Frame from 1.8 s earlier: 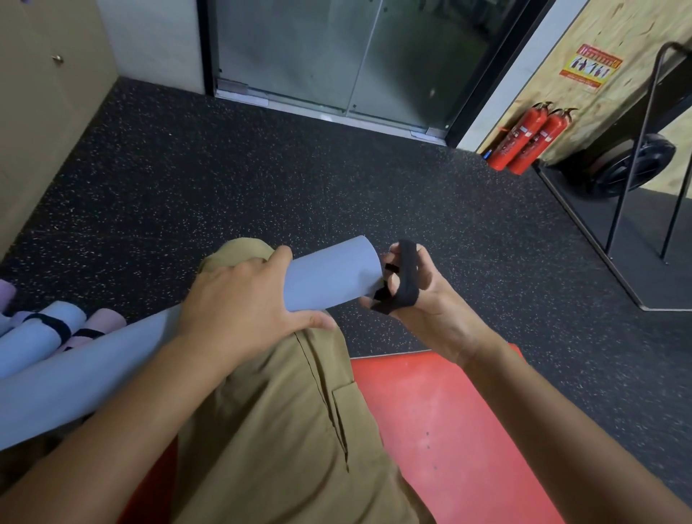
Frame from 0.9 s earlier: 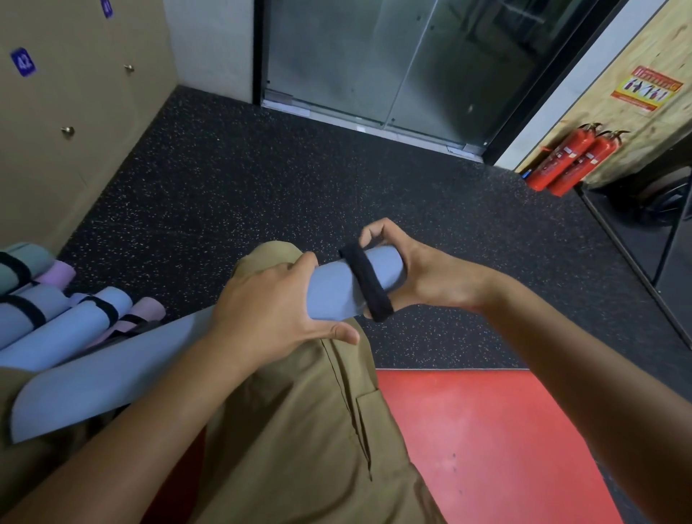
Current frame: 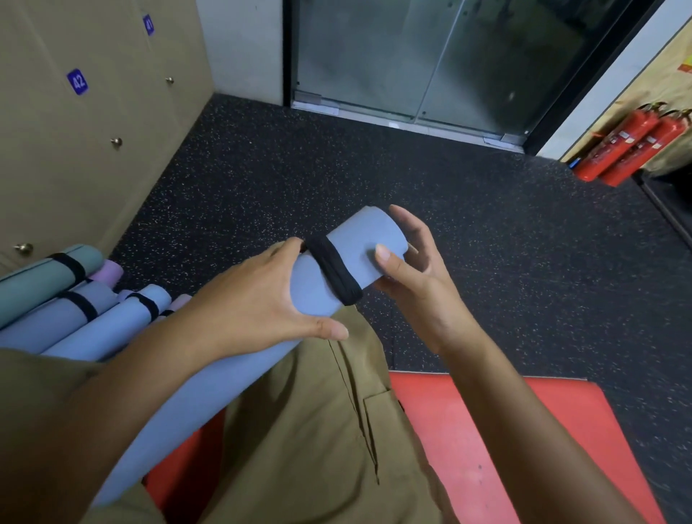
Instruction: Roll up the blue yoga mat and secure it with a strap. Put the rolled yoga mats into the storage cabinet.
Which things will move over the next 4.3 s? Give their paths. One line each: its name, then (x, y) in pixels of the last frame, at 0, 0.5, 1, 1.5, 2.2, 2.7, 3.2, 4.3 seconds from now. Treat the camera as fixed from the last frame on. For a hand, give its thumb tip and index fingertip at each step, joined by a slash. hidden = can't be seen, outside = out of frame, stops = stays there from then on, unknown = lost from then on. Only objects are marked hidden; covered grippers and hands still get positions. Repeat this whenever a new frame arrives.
rolled blue yoga mat: (254, 335) (230, 308) outside outside outside outside outside outside
black elastic strap: (333, 270) (289, 225) outside hidden outside outside outside outside
left hand: (351, 335)/(314, 269) (298, 293)/(257, 236) outside unknown
right hand: (374, 252)/(385, 212) (332, 218)/(355, 181) (42, 117)/(47, 67) outside outside outside outside (33, 298)/(12, 235)

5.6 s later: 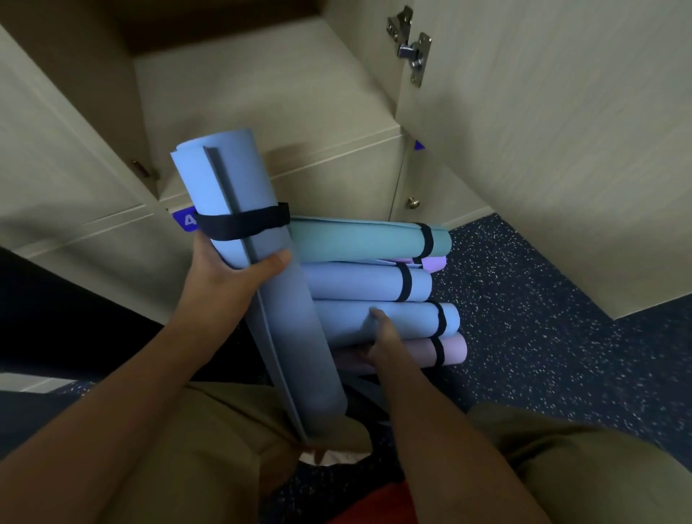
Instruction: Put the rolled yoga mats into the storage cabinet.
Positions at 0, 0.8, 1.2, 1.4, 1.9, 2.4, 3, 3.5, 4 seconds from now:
rolled blue yoga mat: (272, 297) (287, 316) (299, 343) (299, 333) (264, 227) (211, 163) (140, 126) (149, 99) (169, 88)
black elastic strap: (243, 223) (279, 229) (294, 225) (277, 208) (233, 122) (189, 70) (135, 65) (139, 39) (160, 27)
rolled light blue yoga mat: (362, 322) (409, 344) (408, 354) (380, 333) (338, 215) (288, 155) (236, 129) (225, 99) (240, 87)
left hand: (286, 255)/(242, 211) (308, 270)/(261, 227) (318, 272)/(294, 258) (296, 238)/(274, 253) (216, 180)/(230, 179) (209, 183)/(194, 167) (263, 216)/(223, 156) (268, 181)/(251, 104) (276, 146)/(283, 107)
right hand: (358, 307)/(370, 333) (414, 328)/(416, 342) (407, 357)/(417, 348) (381, 334)/(387, 318) (322, 194)/(343, 201) (262, 121)/(296, 152) (274, 168)/(283, 175) (290, 148)/(285, 154) (322, 211)/(317, 215)

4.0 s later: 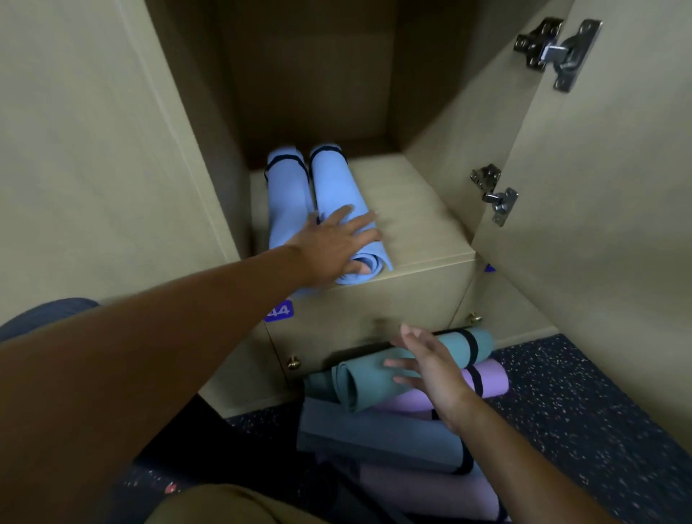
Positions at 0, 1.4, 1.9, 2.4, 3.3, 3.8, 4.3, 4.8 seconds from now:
rolled blue yoga mat: (289, 207) (266, 159) (264, 180) stops
black elastic strap: (285, 160) (261, 129) stops
rolled light blue yoga mat: (343, 211) (308, 174) stops
rolled green yoga mat: (400, 370) (400, 370) (400, 370) (416, 363) (413, 343) (398, 348) (366, 279) (381, 244)
rolled grayish-blue yoga mat: (384, 436) (384, 436) (384, 436) (387, 438) (403, 414) (402, 425) (431, 332) (439, 277)
left hand: (367, 262)/(376, 230) (312, 212)/(318, 164) (369, 325)/(366, 293) (390, 409)/(378, 357) (381, 428)/(356, 359) (365, 429)/(339, 384) (360, 364)/(340, 351) (378, 281)/(371, 278)
right hand: (402, 326)/(395, 328) (410, 338)/(408, 344) (424, 370)/(426, 379) (408, 435)/(436, 466) (439, 393)/(421, 410) (455, 394)/(439, 399) (447, 305)/(427, 317) (435, 244)/(441, 268)

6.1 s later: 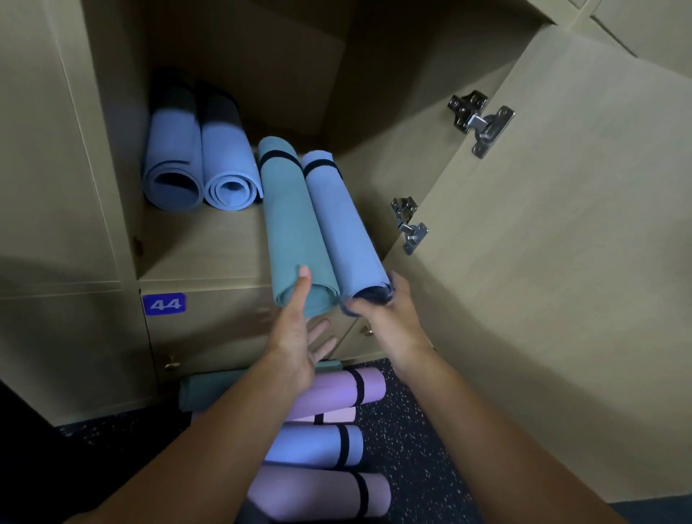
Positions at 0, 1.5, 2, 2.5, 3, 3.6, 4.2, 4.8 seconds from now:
rolled green yoga mat: (294, 225) (278, 171) stops
rolled grayish-blue yoga mat: (344, 229) (314, 160) (315, 171) stops
rolled bright purple yoga mat: (324, 393) (324, 393) (324, 393) (324, 393) (313, 399) (312, 419) (333, 387) (328, 429)
rolled pale mauve yoga mat: (319, 493) (319, 493) (319, 493) (319, 493) (306, 492) (315, 471) (348, 428) (354, 469)
left hand: (311, 265)/(316, 285) (288, 262)/(280, 264) (319, 297)/(298, 303) (313, 397)/(290, 385) (283, 409)/(276, 363) (277, 436)/(271, 393) (318, 419)/(294, 389) (347, 485)/(307, 451)
right hand: (344, 303)/(376, 276) (310, 204)/(348, 187) (348, 305)/(350, 297) (319, 471)/(334, 465) (307, 485)/(309, 507) (313, 462)/(309, 480) (357, 424)/(340, 434) (382, 451)/(356, 456)

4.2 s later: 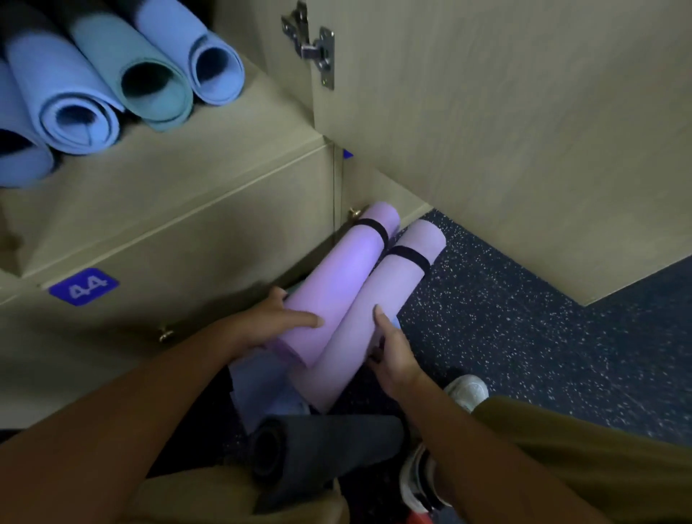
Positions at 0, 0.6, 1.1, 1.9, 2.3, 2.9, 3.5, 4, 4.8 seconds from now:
rolled bright purple yoga mat: (335, 284) (303, 335) (150, 314) outside outside outside outside outside outside
rolled pale mauve yoga mat: (368, 313) (369, 348) (331, 287) (43, 87) (45, 79) (43, 56) (13, 10) outside (63, 15)
left hand: (322, 321)/(293, 304) (299, 393)/(287, 363) outside/(149, 457) outside outside outside (21, 180)/(18, 197) (46, 177)/(52, 189) (84, 197)/(87, 209)
right hand: (370, 307)/(364, 321) (383, 325)/(370, 338) (332, 315)/(317, 329) outside/(77, 112) outside/(71, 107) outside/(67, 124) outside/(45, 36) outside (46, 73)/(83, 28)

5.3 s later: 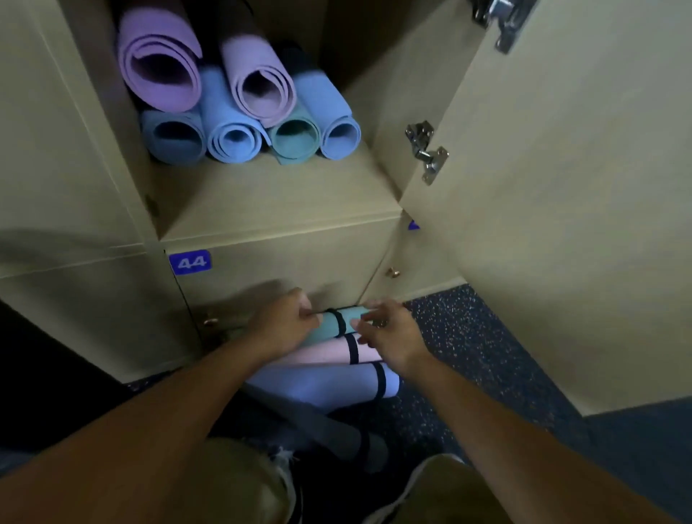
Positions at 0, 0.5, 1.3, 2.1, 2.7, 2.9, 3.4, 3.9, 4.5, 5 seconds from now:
rolled periwinkle yoga mat with pink lining: (324, 386) (324, 386) (321, 389) (335, 398) (368, 416) (354, 421) (361, 383) (360, 261) (331, 149) (346, 123)
rolled dark gray yoga mat: (319, 427) (295, 426) (301, 437) (327, 462) (397, 503) (425, 512) (474, 471) (483, 348) (418, 181) (436, 137)
left hand: (320, 316)/(310, 315) (290, 383)/(286, 353) (288, 387)/(268, 363) (332, 409)/(301, 384) (384, 466)/(356, 419) (381, 491)/(332, 439) (379, 509)/(332, 411) (388, 449)/(328, 314) (350, 214)/(305, 183) (364, 138)/(334, 150)
right hand: (352, 325)/(363, 312) (336, 428)/(347, 425) (348, 436)/(349, 456) (378, 414)/(357, 433) (446, 422)/(397, 434) (461, 424)/(412, 434) (479, 396)/(449, 355) (462, 322)/(449, 279) (394, 213)/(406, 176) (455, 150)/(413, 151)

